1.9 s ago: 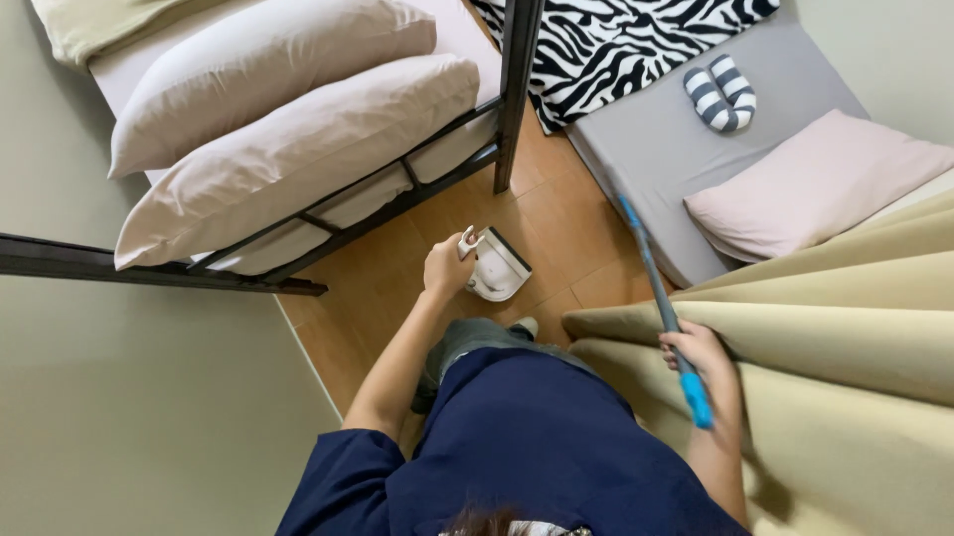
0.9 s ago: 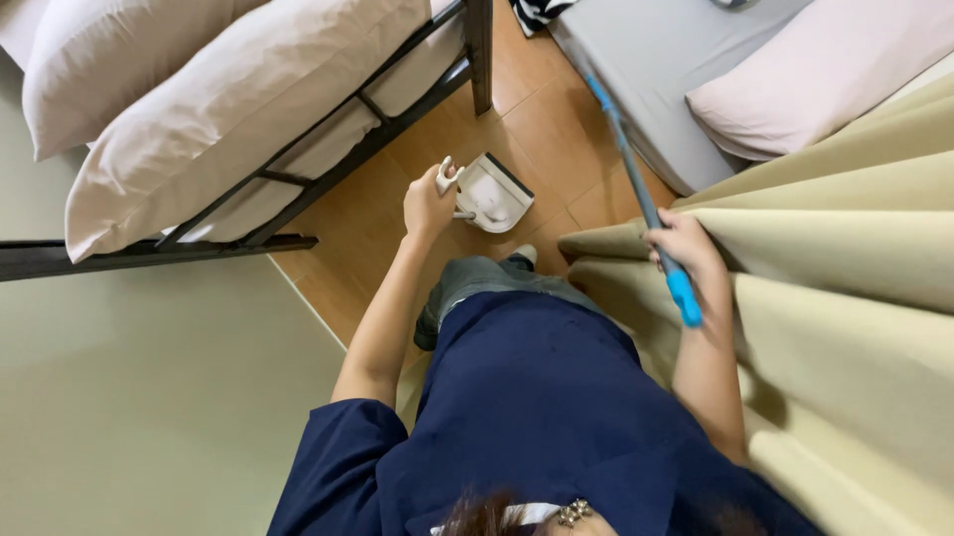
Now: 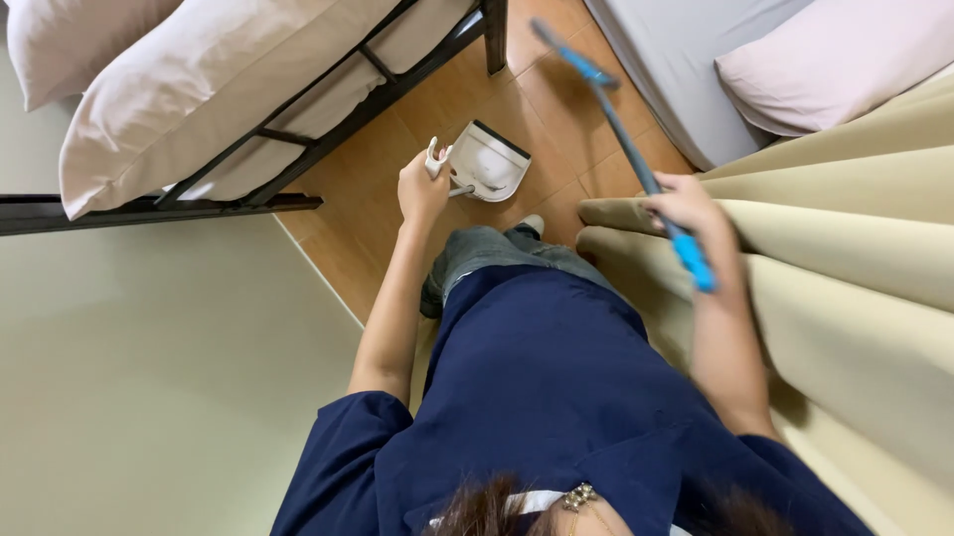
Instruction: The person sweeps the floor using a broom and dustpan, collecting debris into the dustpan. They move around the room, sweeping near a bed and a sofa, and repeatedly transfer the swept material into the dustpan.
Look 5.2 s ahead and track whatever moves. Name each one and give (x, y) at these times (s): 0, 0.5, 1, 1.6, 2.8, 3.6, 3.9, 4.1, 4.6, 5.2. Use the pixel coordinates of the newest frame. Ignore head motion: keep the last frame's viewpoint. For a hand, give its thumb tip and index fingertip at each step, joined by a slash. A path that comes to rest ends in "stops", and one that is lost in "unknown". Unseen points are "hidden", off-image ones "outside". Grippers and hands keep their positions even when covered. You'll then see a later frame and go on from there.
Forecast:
grey and blue broom: (622, 137) (563, 195) (631, 135) (608, 69) (611, 203) (551, 295) (559, 283) (516, 266) (521, 258) (499, 271)
white long-handled dustpan: (484, 165) (496, 168) (515, 151) (511, 132) (458, 163) (428, 200) (428, 205) (428, 208) stops
left hand: (445, 157)/(442, 157) (451, 144)/(446, 153) (473, 137)/(475, 148) (466, 146)/(476, 154) (413, 175)/(414, 182) (404, 190)/(401, 196) (406, 199)/(403, 206) (409, 194)/(414, 194) stops
right hand: (641, 205)/(634, 192) (604, 249)/(594, 231) (649, 203)/(640, 178) (612, 96)/(617, 67) (594, 251)/(607, 225) (550, 351)/(553, 329) (536, 318)/(544, 316) (499, 312)/(494, 317) (542, 348)/(538, 326) (489, 326)/(493, 318)

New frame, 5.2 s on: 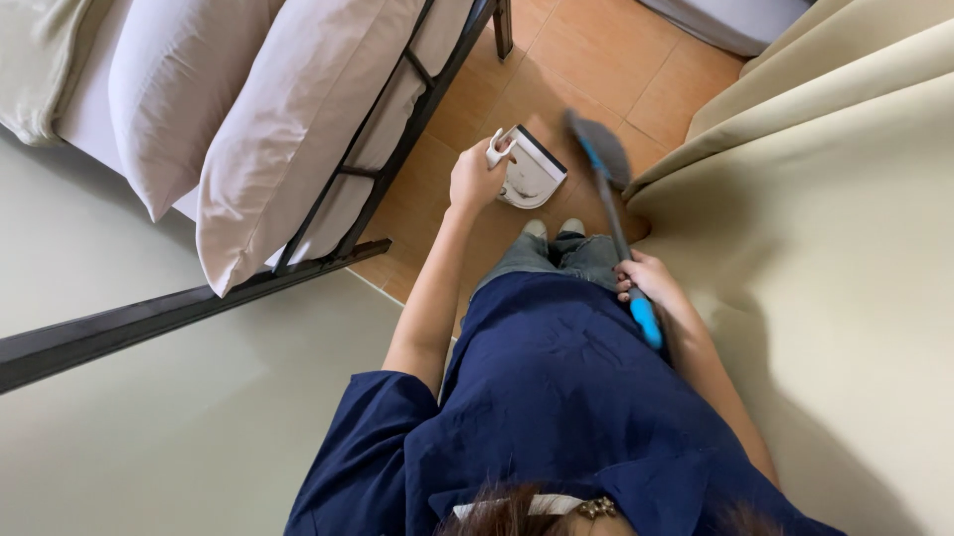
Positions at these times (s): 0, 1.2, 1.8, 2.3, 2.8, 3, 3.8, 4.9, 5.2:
grey and blue broom: (610, 211) (636, 205) (615, 212) (699, 165) (610, 171) (566, 204) (533, 209) (481, 290) (487, 272)
white long-handled dustpan: (528, 170) (528, 175) (530, 165) (527, 160) (495, 193) (494, 199) (478, 246) (423, 324) (417, 329)
left hand: (509, 151)/(508, 156) (506, 155)/(504, 154) (503, 147)/(501, 152) (492, 163)/(490, 165) (451, 221)/(455, 226) (437, 226)/(441, 231) (419, 299)/(423, 300) (385, 371)/(390, 369) (378, 382)/(386, 381)
right hand: (621, 270)/(621, 262) (683, 269)/(683, 264) (618, 267)/(620, 260) (715, 186)/(720, 187) (618, 209)/(623, 193) (617, 248)/(605, 231) (579, 241)/(573, 234) (547, 304)/(526, 286) (547, 288)/(524, 272)

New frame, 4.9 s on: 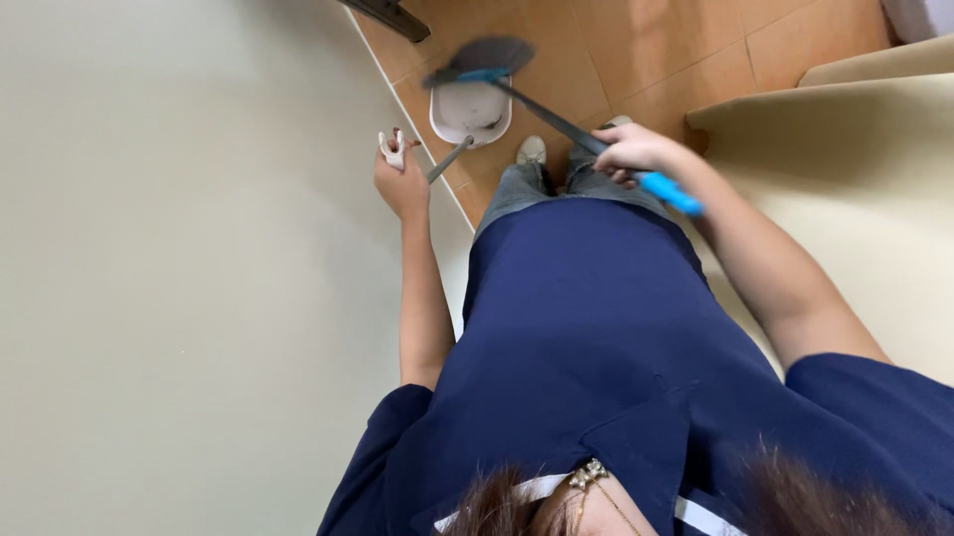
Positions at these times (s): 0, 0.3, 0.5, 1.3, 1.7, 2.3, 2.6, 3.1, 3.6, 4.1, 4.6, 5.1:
grey and blue broom: (544, 115) (576, 90) (573, 48) (596, 93) (748, 43) (714, 90) (853, 34) (723, 68) outside (777, 63) (880, 1) (835, 23)
white long-handled dustpan: (468, 115) (457, 117) (445, 112) (448, 105) (490, 58) (590, 14) (618, 10) outside outside outside outside outside
left hand: (403, 143)/(408, 144) (389, 151)/(396, 155) (379, 148)/(389, 154) (384, 114)/(385, 120) (456, 46)/(459, 65) outside/(543, 11) outside outside outside outside outside outside
right hand: (604, 165)/(589, 138) (631, 141)/(609, 115) (582, 98)/(575, 72) (678, 133)/(658, 105) (710, 123)/(719, 114) (753, 159)/(759, 161) (823, 138)/(821, 115) (722, 116)/(716, 117) (857, 97)/(856, 71) (749, 104)/(746, 112) (917, 85)/(919, 95) (805, 74)/(810, 79)

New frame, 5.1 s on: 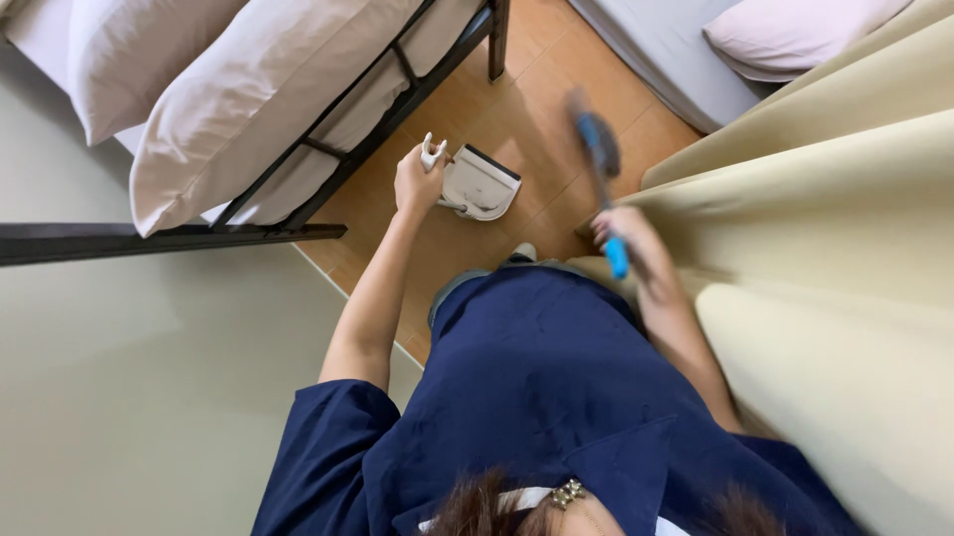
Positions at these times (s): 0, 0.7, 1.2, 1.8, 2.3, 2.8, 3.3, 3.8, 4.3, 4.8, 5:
grey and blue broom: (602, 186) (673, 180) (614, 158) (641, 167) (581, 132) (624, 153) (596, 115) (626, 55) (678, 57) (634, 62) (638, 55)
white long-handled dustpan: (477, 186) (517, 121) (530, 63) (558, 39) (563, 44) (565, 37) (561, 34) (553, 14) (564, 18) (570, 20) (569, 27)
left hand: (445, 150)/(441, 158) (497, 79)/(489, 71) (521, 35)/(521, 28) (550, 9)/(547, 8) (559, 18)/(560, 5) (561, 11)/(559, 9) (556, 7)/(553, 4) (528, 6)/(526, 4) (530, 13)/(529, 24) (544, 19)/(544, 32) (542, 13)/(543, 31)
right hand: (602, 221)/(608, 223) (671, 231)/(670, 222) (606, 186)/(605, 191) (613, 201)/(620, 191) (571, 182)/(579, 170) (582, 202)/(594, 190) (582, 167)/(584, 156) (612, 106)/(608, 88) (717, 87)/(693, 77) (651, 103)/(644, 81) (687, 97)/(666, 79)

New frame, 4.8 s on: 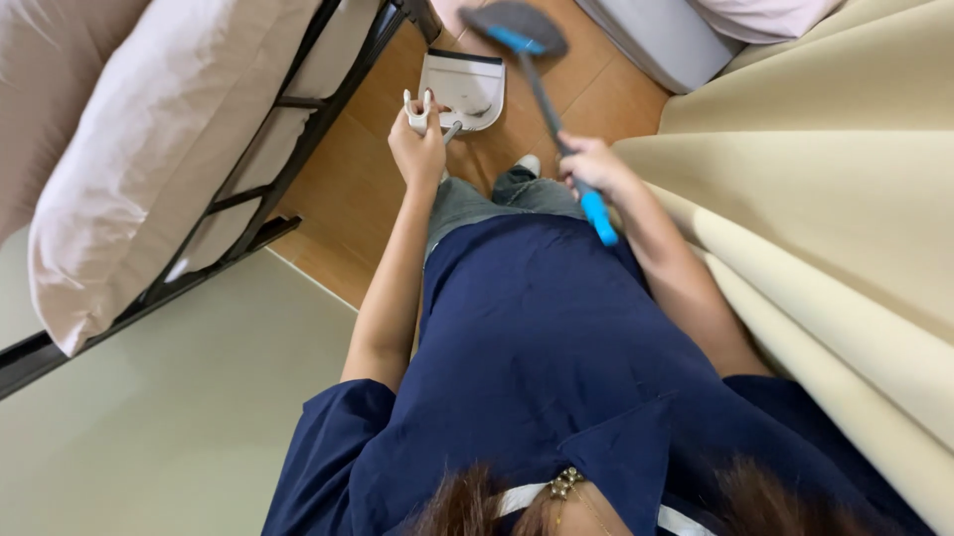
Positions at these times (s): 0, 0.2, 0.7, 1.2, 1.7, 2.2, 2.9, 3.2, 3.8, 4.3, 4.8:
grey and blue broom: (547, 113) (541, 126) (571, 64) (536, 32) (569, 93) (612, 110) (609, 174) (576, 176) (588, 195) (570, 160) (621, 116)
white long-handled dustpan: (462, 94) (462, 99) (471, 84) (470, 69) (467, 65) (470, 80) (455, 98) (443, 120) (444, 130) (472, 123) (504, 66)
left hand: (431, 97)/(435, 108) (428, 89)/(435, 105) (423, 91)/(430, 102) (418, 90)/(422, 97) (420, 79)/(423, 88) (425, 96)/(428, 109) (410, 114)/(411, 124) (399, 131)/(399, 140) (409, 126)/(407, 134) (434, 115)/(432, 127) (468, 79)/(468, 83)
right hand: (563, 166)/(561, 128) (588, 184)/(575, 145) (572, 115)/(576, 68) (545, 69)/(545, 27) (615, 152)/(608, 121) (615, 155)/(618, 140) (629, 230)/(621, 190) (570, 212)/(569, 178) (618, 238)/(591, 203) (568, 200)/(568, 178) (638, 167)/(627, 109)

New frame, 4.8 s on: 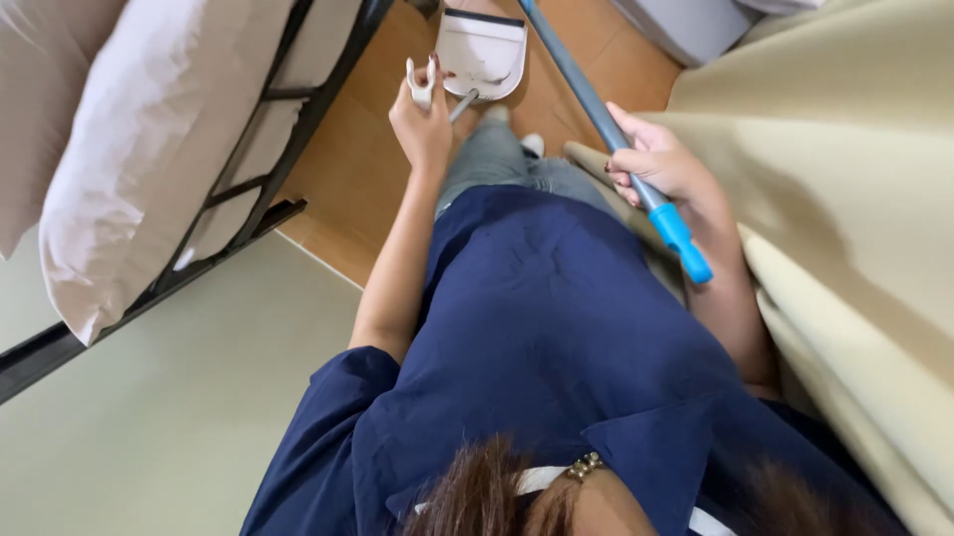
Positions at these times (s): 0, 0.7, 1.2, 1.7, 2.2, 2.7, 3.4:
grey and blue broom: (596, 112) outside outside outside outside outside outside
white long-handled dustpan: (479, 58) outside outside outside outside outside outside
left hand: (441, 73)/(442, 76) outside outside outside outside outside outside
right hand: (612, 166)/(604, 103) outside outside outside outside outside outside

